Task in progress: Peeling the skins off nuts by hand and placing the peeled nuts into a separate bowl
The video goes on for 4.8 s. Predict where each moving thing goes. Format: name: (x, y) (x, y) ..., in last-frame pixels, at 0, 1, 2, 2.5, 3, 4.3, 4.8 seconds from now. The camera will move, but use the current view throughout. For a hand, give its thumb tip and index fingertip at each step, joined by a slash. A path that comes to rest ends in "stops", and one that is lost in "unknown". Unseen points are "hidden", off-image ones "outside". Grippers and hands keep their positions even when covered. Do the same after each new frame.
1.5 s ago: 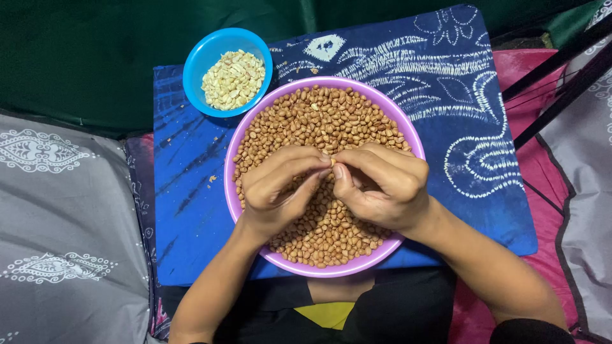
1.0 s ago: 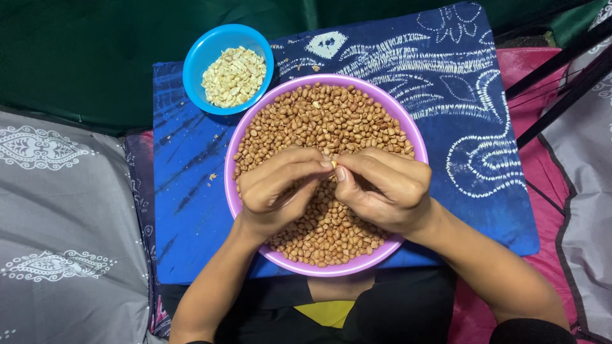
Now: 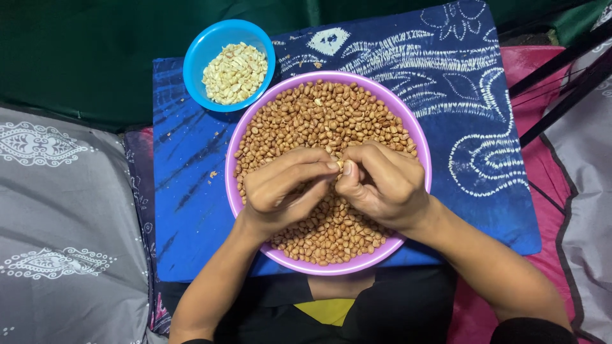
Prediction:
right hand: (348, 156)/(341, 163) (345, 165)/(336, 165) (354, 169)/(341, 161) (344, 165)/(339, 163) (346, 160)/(338, 164) (348, 168)/(340, 168) (342, 171)/(338, 168)

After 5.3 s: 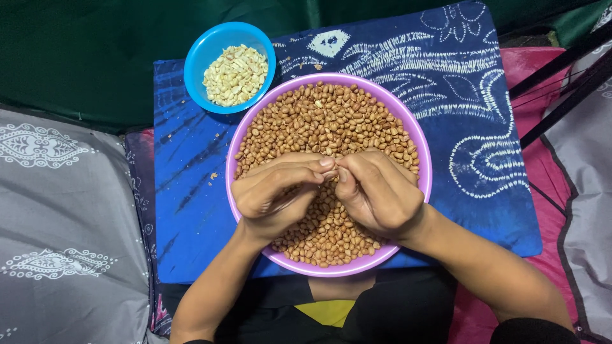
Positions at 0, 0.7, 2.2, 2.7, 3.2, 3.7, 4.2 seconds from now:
left hand: (322, 178)/(322, 180) (322, 182)/(322, 175) (317, 175)/(314, 181) (315, 181)/(313, 183) (316, 182)/(316, 187) (315, 177)/(316, 190) (310, 178)/(309, 189)

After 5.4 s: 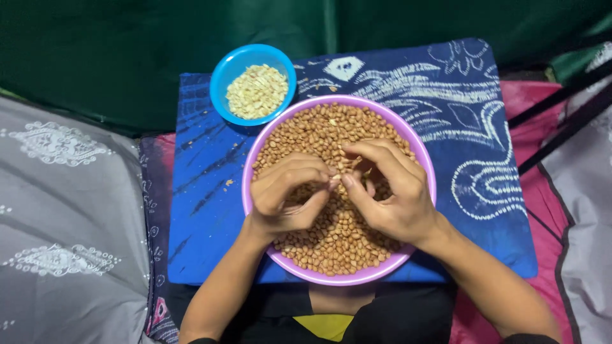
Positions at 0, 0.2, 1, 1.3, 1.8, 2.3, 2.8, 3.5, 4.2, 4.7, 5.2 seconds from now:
peanut: (336, 178) (318, 172) hidden hidden hidden hidden hidden hidden hidden hidden hidden
left hand: (332, 179)/(328, 180) (313, 173)/(308, 166) (253, 149)/(256, 135) (277, 197)/(275, 176) (296, 185)/(272, 160) (294, 184)/(283, 156) (321, 189)/(318, 158) (315, 186)/(322, 172) (325, 193)/(327, 168) (314, 187)/(322, 170) (313, 194)/(327, 164)
right hand: (346, 170)/(345, 149) (329, 181)/(323, 171) (281, 134)/(278, 144) (362, 157)/(364, 166) (334, 192)/(346, 153) (348, 196)/(377, 164) (350, 193)/(344, 167) (341, 180)/(330, 166) (346, 194)/(347, 174) (366, 189)/(368, 156) (354, 184)/(349, 159)

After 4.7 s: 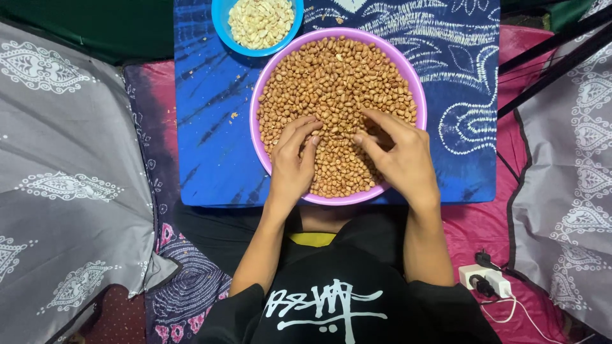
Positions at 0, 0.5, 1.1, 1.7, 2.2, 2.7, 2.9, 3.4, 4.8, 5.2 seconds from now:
left hand: (315, 139)/(323, 125) (314, 145)/(327, 119) (317, 152)/(315, 133) (323, 143)/(325, 137) (325, 139)/(325, 136) (323, 148)/(322, 143) (324, 146)/(324, 144) (324, 146)/(324, 143) (303, 143)/(305, 138) (328, 140)/(329, 131)
right hand: (359, 142)/(362, 115) (347, 137)/(344, 115) (349, 159)/(356, 122) (349, 149)/(346, 135) (355, 143)/(350, 142) (346, 153)/(342, 151) (354, 148)/(348, 144) (345, 154)/(344, 145) (364, 159)/(386, 131) (348, 142)/(346, 122)

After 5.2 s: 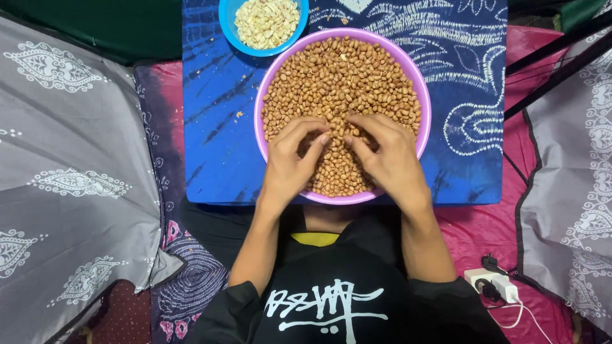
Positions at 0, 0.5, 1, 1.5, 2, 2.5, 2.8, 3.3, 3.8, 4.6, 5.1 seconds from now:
left hand: (328, 139)/(329, 130) (316, 136)/(318, 131) (328, 136)/(332, 129) (315, 124)/(317, 118) (327, 149)/(330, 146) (329, 139)/(330, 136) (327, 142)/(327, 140) (314, 134)/(314, 133) (320, 136)/(322, 133) (329, 141)/(332, 135) (322, 139)/(322, 136)
right hand: (348, 142)/(346, 121) (361, 136)/(367, 120) (353, 144)/(347, 127) (378, 126)/(374, 104) (347, 157)/(345, 138) (348, 138)/(345, 131) (369, 136)/(363, 127) (366, 136)/(361, 129) (358, 145)/(354, 124) (359, 142)/(349, 121) (372, 138)/(379, 116)

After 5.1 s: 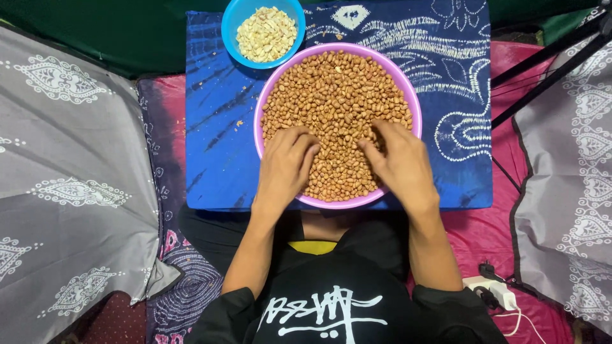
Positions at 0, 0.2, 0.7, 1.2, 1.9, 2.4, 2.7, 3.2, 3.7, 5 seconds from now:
peanut: hidden hidden hidden hidden hidden hidden hidden hidden (329, 137) (340, 155)
left hand: (318, 146)/(318, 143) (332, 150)/(331, 147) (320, 146)/(321, 144) (330, 150)/(331, 146) (325, 149)/(327, 143) (325, 150)/(327, 143) (321, 149)/(322, 144) (316, 148)/(318, 141) (321, 144)/(322, 136) (336, 160)/(339, 155)
right hand: (365, 145)/(372, 125) (352, 146)/(352, 125) (359, 142)/(357, 132) (350, 150)/(342, 145) (338, 152)/(337, 144) (352, 149)/(354, 147) (360, 147)/(359, 146) (336, 150)/(332, 143) (333, 142)/(331, 139) (344, 157)/(341, 155)

